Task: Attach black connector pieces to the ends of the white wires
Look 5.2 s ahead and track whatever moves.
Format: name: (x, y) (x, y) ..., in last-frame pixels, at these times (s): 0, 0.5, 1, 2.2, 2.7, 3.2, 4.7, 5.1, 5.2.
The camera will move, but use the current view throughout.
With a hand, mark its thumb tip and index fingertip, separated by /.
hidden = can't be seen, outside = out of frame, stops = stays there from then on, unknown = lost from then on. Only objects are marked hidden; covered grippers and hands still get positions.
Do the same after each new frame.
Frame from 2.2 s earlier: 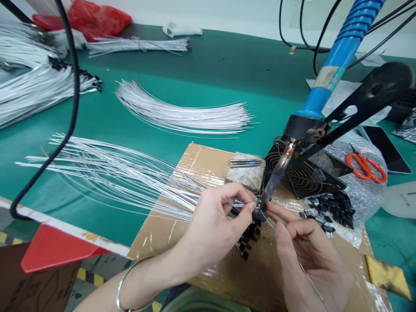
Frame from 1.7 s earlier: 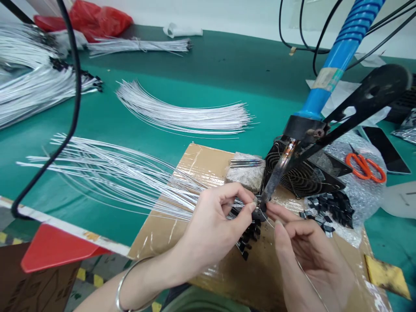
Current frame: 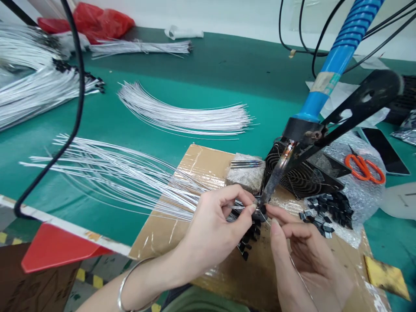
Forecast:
thin silver solder wire: (294, 266) (293, 267) (293, 268) hidden hidden hidden hidden (286, 285) (287, 288)
white wire pair: hidden hidden hidden hidden hidden hidden (122, 192) (129, 200) (130, 200)
left hand: (253, 207)/(253, 214) (253, 208)/(255, 215) (253, 208)/(254, 217) (252, 210)/(253, 219) (246, 209)/(248, 218) (219, 174)/(222, 178) (226, 238)/(214, 242) (238, 243)/(229, 253) (238, 244)/(229, 254)

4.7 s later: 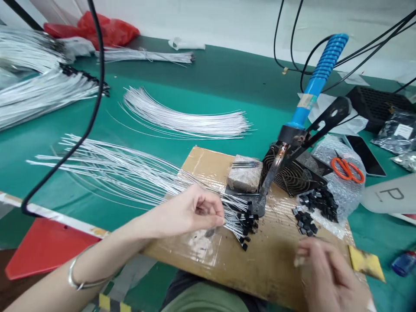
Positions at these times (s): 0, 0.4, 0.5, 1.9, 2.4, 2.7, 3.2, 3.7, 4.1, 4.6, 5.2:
thin silver solder wire: hidden (280, 265) (282, 267) (287, 261) (287, 255) (287, 256) (287, 256) (287, 256) (289, 257) (289, 259) (291, 252)
white wire pair: (140, 185) (145, 192) (145, 193) (155, 185) stops
left hand: (229, 227)/(218, 231) (239, 231)/(232, 240) (239, 233)/(232, 242) (253, 229)/(246, 240) (252, 234)/(247, 246) (251, 229)/(247, 241) (246, 228)/(246, 241) (248, 227)/(248, 239) (250, 224)/(248, 233) (253, 226)/(250, 237) (248, 226)/(250, 237)
right hand: (294, 241)/(290, 250) (254, 234)/(253, 255) (253, 235)/(253, 257) (261, 234)/(254, 236) (262, 236)/(254, 243) (263, 235)/(253, 242) (264, 232)/(254, 235) (264, 231)/(255, 233) (265, 231)/(257, 229) (261, 231)/(256, 233) (263, 231)/(256, 239)

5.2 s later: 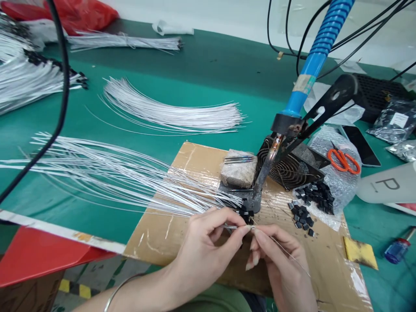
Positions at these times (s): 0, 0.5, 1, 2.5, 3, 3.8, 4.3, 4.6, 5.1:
thin silver solder wire: (287, 251) (282, 258) hidden (292, 258) (289, 257) (287, 259) (286, 258) (285, 255) (285, 245)
white wire pair: (135, 188) (135, 187) (138, 189) (137, 190) (140, 189) (140, 189) (141, 185) (142, 181) (146, 176)
small black connector: hidden hidden hidden (256, 228) (252, 226) (251, 225) (252, 215) (253, 207) (252, 201)
left hand: (243, 224)/(245, 235) (242, 222)/(245, 233) (243, 222)/(247, 227) (244, 225)/(244, 235) (250, 224)/(248, 237) (249, 223)/(246, 235) (248, 215)/(245, 220) (247, 206)/(245, 212) (251, 196)/(248, 202)
right hand: (257, 230)/(251, 238) (257, 230)/(249, 230) (310, 233)/(315, 228) (259, 221)/(255, 223) (256, 221)/(252, 224) (257, 220)/(252, 224) (283, 225)/(272, 239) (270, 220)/(268, 237) (267, 209)/(267, 226)

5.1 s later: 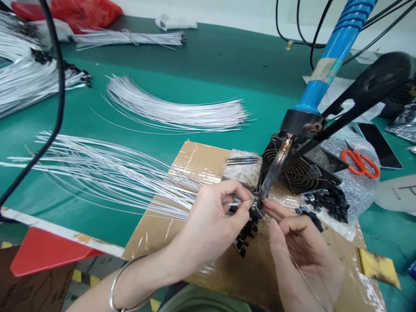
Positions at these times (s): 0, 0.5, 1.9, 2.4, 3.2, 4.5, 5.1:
right hand: (273, 218)/(273, 238) (273, 218)/(273, 238) (270, 217)/(272, 237) (270, 217)/(270, 235) (266, 219)/(269, 233) (265, 220)/(264, 232) (264, 220)/(265, 232)

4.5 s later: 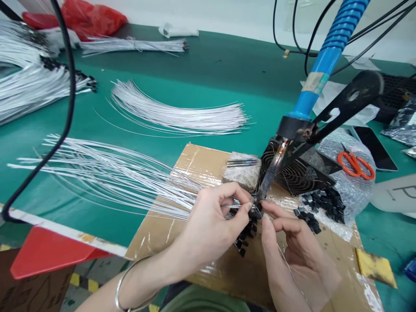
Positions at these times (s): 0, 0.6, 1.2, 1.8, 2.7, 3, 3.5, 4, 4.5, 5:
thin silver solder wire: (286, 263) (285, 263) (284, 264) (286, 264) (289, 281) (307, 262) (356, 267) (343, 257) (343, 258) (311, 267)
white wire pair: (143, 182) (143, 182) (142, 182) (142, 182) (146, 191) (142, 189) hidden hidden hidden hidden
small black connector: (255, 211) (255, 210) (256, 211) (256, 212) (257, 237) (247, 229) hidden hidden hidden hidden
white wire pair: hidden hidden hidden hidden hidden hidden hidden (173, 129) (165, 134) (124, 186)
left hand: (253, 205)/(251, 211) (252, 205)/(251, 211) (252, 210)/(251, 214) (252, 210)/(250, 216) (240, 229)/(239, 244) (236, 221)/(235, 234) (207, 146)/(208, 146) (210, 127)/(209, 130) (206, 125)/(202, 129) (215, 235)/(198, 233)
right hand: (263, 219)/(263, 231) (263, 219)/(264, 231) (262, 218)/(262, 229) (262, 220)/(263, 232) (259, 231)/(252, 248) (326, 246)/(278, 230) (390, 262)/(327, 240) (370, 248)/(324, 244) (353, 240)/(325, 243) (288, 245)/(270, 258)

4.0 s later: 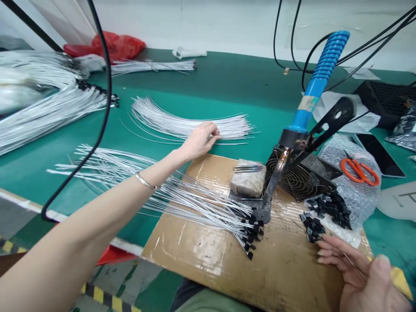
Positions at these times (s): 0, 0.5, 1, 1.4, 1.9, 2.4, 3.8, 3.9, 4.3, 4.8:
thin silver solder wire: (351, 263) (350, 263) (318, 270) (286, 276) (286, 279) (280, 275) (293, 270) stops
white wire pair: (185, 139) (180, 144) (150, 188) (156, 195) (157, 196) (154, 193) (158, 189) stops
left hand: (218, 136)/(217, 139) (216, 135)/(212, 138) (225, 234)/(210, 232) (229, 239)/(212, 235) (230, 239)/(214, 235) (250, 243)/(244, 253) (252, 233)/(246, 241) (253, 234)/(245, 243) (252, 234)/(245, 245) (251, 233)/(245, 241)
right hand: (377, 253)/(331, 249) (360, 245)/(332, 248) (294, 246)/(277, 261) (258, 241)/(255, 265) (258, 243)/(257, 264) (259, 248)/(253, 261) (263, 238)/(255, 238) (264, 239)/(257, 238) (263, 239)/(255, 245) (262, 238)/(253, 238)

